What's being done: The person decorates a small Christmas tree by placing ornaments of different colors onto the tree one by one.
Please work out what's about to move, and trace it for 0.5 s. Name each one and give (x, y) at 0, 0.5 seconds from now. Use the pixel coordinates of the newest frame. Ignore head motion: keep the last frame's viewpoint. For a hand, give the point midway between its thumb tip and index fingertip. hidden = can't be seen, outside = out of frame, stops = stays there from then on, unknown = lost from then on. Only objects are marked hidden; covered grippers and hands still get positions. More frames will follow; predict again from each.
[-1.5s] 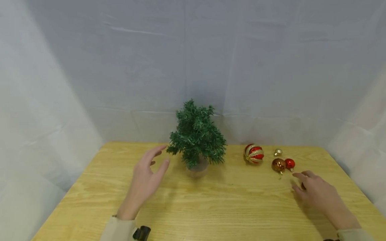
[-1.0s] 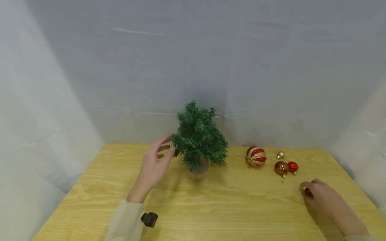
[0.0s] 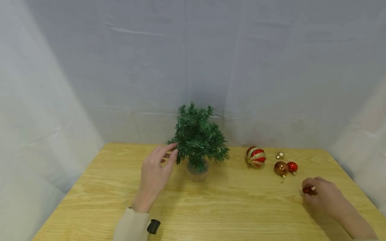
small dark red ball ornament: (308, 191) (292, 194)
right hand: (293, 190) (281, 191)

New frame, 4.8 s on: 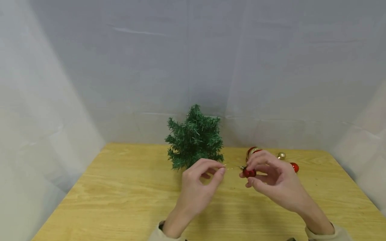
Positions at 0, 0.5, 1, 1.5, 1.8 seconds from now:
small dark red ball ornament: (249, 172) (248, 184) (235, 181) (223, 178) (217, 165)
left hand: (220, 167) (213, 169) (214, 168) (207, 163) (204, 155)
right hand: (243, 173) (227, 178) (222, 178) (222, 167) (219, 158)

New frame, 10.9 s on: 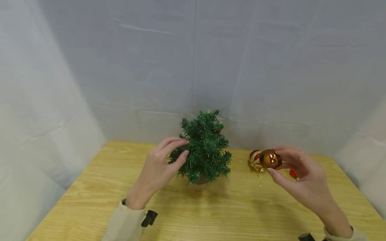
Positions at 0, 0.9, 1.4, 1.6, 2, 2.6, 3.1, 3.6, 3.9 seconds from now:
shiny copper ball ornament: (270, 159) (250, 156) (238, 160) (237, 162) (237, 164) (244, 173) (244, 180) (219, 182) (215, 172)
left hand: (184, 147) (197, 163) (212, 171) (215, 172) (218, 175) (214, 173) (211, 173) (208, 166) (202, 162)
right hand: (265, 161) (243, 157) (232, 161) (230, 162) (231, 164) (235, 172) (220, 177) (219, 165) (216, 160)

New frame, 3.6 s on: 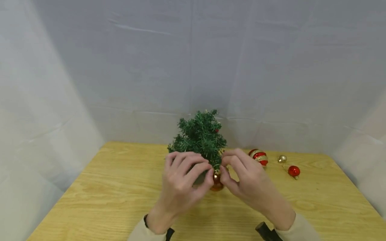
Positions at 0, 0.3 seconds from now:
shiny copper ball ornament: (217, 181) (212, 171)

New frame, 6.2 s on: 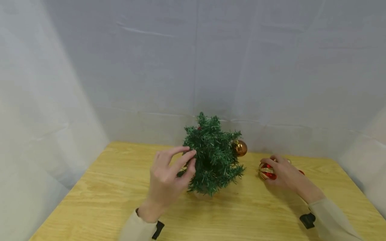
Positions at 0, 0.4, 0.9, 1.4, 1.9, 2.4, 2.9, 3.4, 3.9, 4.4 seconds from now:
red and gold striped ornament: (269, 171) (270, 172) (272, 172) (274, 170) (274, 169) (275, 169) (273, 169) (266, 170) (259, 171) (250, 171)
left hand: (191, 154) (189, 153) (189, 154) (190, 153) (189, 153) (189, 153) (189, 153) (189, 154) (191, 157) (206, 171)
right hand: (255, 169) (256, 170) (259, 170) (261, 169) (262, 169) (261, 168) (260, 170) (253, 171) (247, 173) (237, 174)

